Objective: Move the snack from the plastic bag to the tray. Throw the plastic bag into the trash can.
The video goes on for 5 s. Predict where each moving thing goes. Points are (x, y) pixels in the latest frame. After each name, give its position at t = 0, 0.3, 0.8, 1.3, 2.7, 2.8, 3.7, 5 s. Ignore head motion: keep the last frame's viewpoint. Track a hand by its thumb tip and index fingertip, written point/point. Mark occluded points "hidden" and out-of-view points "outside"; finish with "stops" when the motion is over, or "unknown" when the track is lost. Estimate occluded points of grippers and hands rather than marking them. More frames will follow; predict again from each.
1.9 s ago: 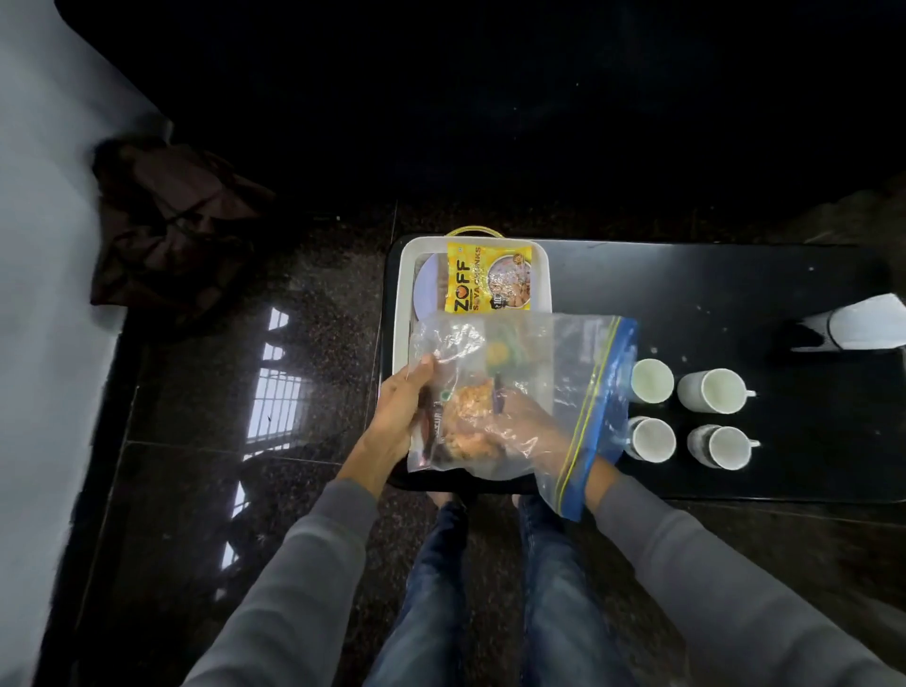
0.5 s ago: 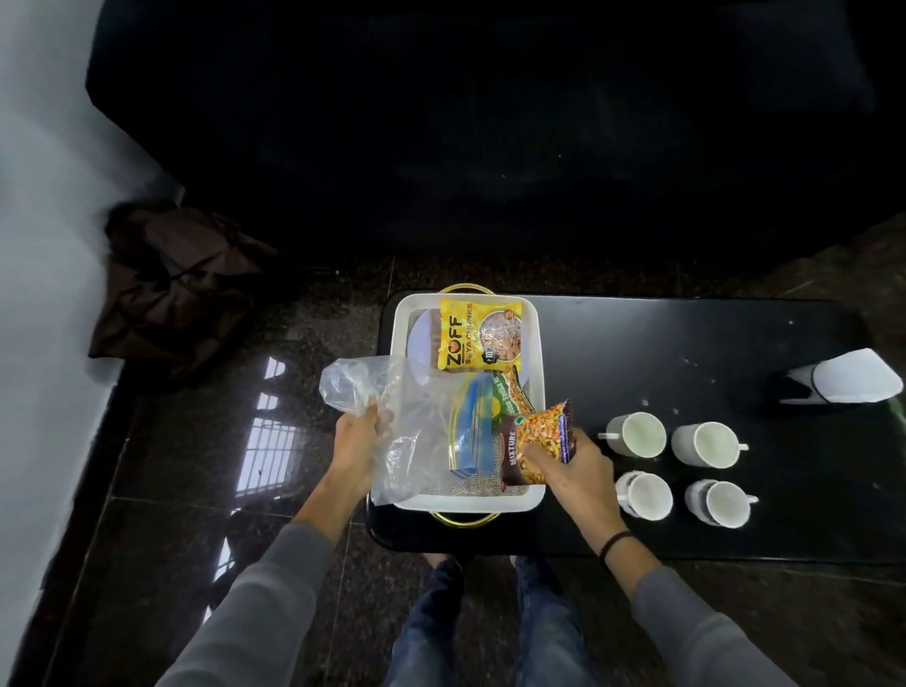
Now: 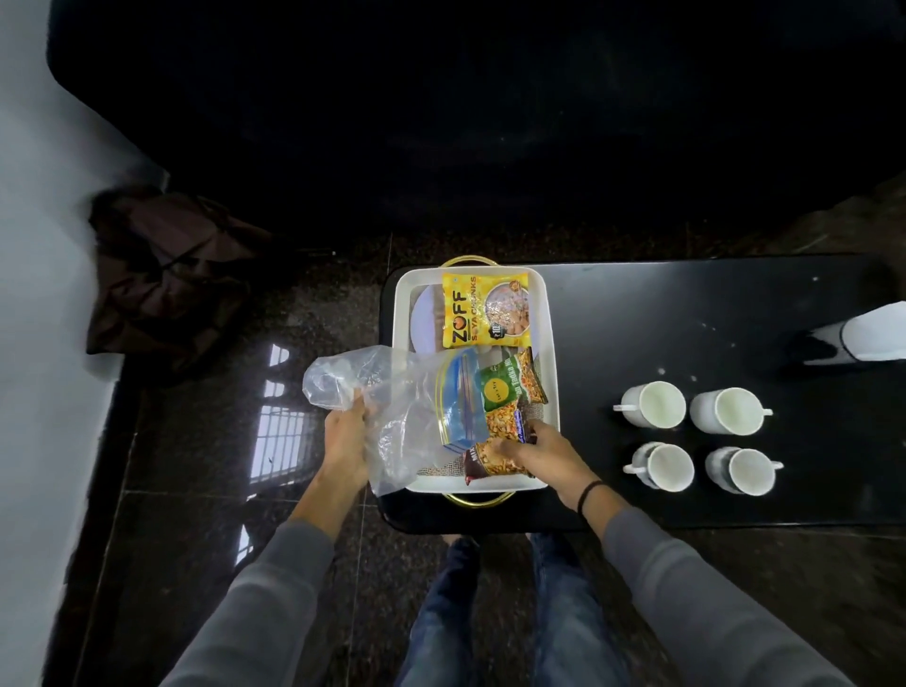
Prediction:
clear zip bag with blue seal: (401, 416) (400, 416) (401, 412) (415, 413) (694, 389) (714, 379) (891, 349) outside
left hand: (360, 391)/(382, 407) (359, 395)/(381, 409) (359, 395)/(379, 406) (367, 390)/(387, 404) (729, 361)/(727, 350) (768, 341)/(706, 327) outside outside
right hand: (492, 440)/(518, 427) (527, 457)/(540, 461) (487, 409)/(481, 412) (505, 367)/(483, 390) (752, 435)/(747, 332) (809, 402)/(787, 346) outside outside

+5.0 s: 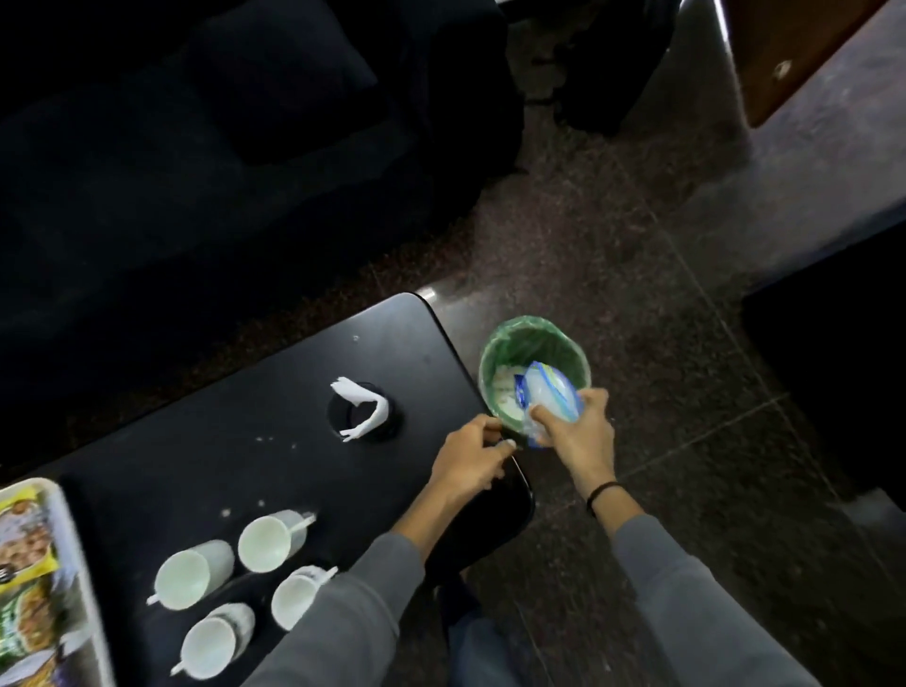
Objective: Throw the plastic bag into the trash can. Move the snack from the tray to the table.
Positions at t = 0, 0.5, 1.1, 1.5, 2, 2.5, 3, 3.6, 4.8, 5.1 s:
clear zip bag with blue seal: (549, 398) (537, 372) (519, 372) (519, 372) hidden hidden hidden hidden hidden hidden
yellow Zoff soya chunks packet: (17, 538) (17, 538) (17, 538) (17, 538) (17, 538) (17, 538) (9, 540) outside (90, 498) (118, 485)
left hand: (514, 442)/(508, 430) (508, 407)/(509, 402) (495, 424)/(500, 419) (396, 463)/(408, 462) (51, 597)/(61, 587) outside outside outside (31, 528)/(44, 498) (75, 498)/(85, 492)
right hand: (531, 413)/(566, 405) (534, 387)/(558, 356) (517, 401)/(519, 401) (403, 443)/(414, 449) (28, 576)/(51, 571) outside outside outside (63, 503)/(85, 496) (88, 485)/(115, 480)

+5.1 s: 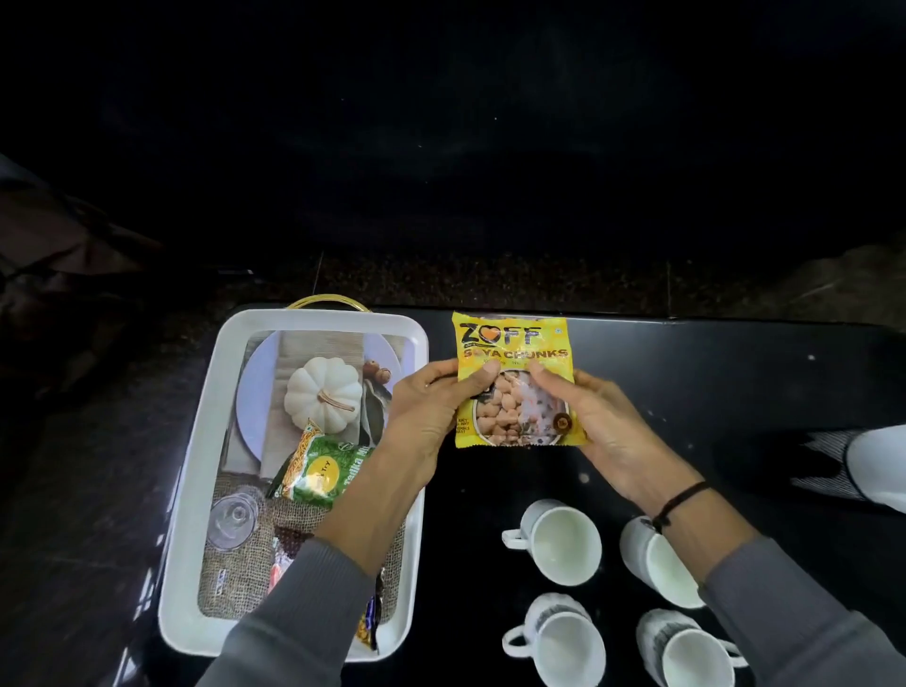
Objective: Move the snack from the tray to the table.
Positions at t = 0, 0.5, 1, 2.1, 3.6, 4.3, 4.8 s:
green snack packet: (327, 472) (327, 472) (327, 472) (349, 483) (502, 432) (599, 383) (603, 374)
left hand: (499, 374)/(484, 369) (499, 368)/(492, 367) (477, 371)/(471, 361) (326, 439)/(337, 415) (494, 403)/(494, 432) (546, 391)/(555, 382) (493, 409)/(505, 399)
right hand: (525, 368)/(518, 374) (535, 361)/(517, 371) (530, 376)/(531, 374) (358, 460)/(368, 436) (492, 415)/(491, 429) (610, 381)/(624, 387) (549, 386)/(565, 376)

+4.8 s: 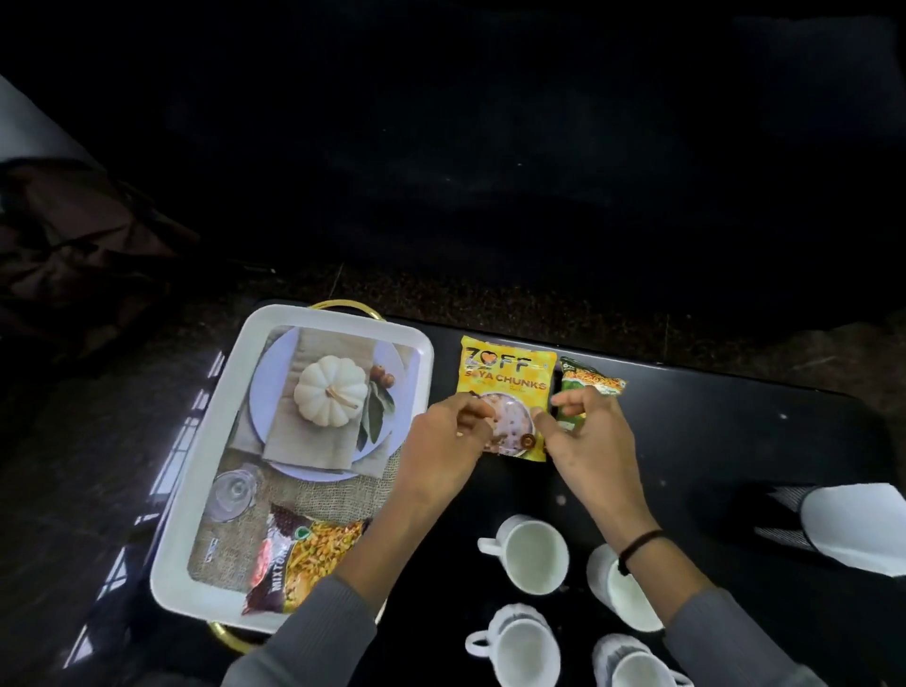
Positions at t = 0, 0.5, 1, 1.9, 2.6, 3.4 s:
green snack packet: (586, 395) (586, 395) (586, 395) (586, 395) (586, 395) (587, 414)
maroon Mixture snack packet: (306, 562) (306, 562) (291, 558) (381, 482) (586, 454) (674, 432)
left hand: (482, 423)/(493, 414) (289, 498)/(288, 486) (285, 511)/(283, 533) (361, 472)/(374, 466) (596, 446)/(572, 421) (612, 441)/(611, 400)
right hand: (534, 407)/(550, 401) (330, 528)/(351, 508) (294, 544)/(327, 501) (374, 467)/(394, 486) (604, 442)/(581, 456) (677, 453)/(691, 431)

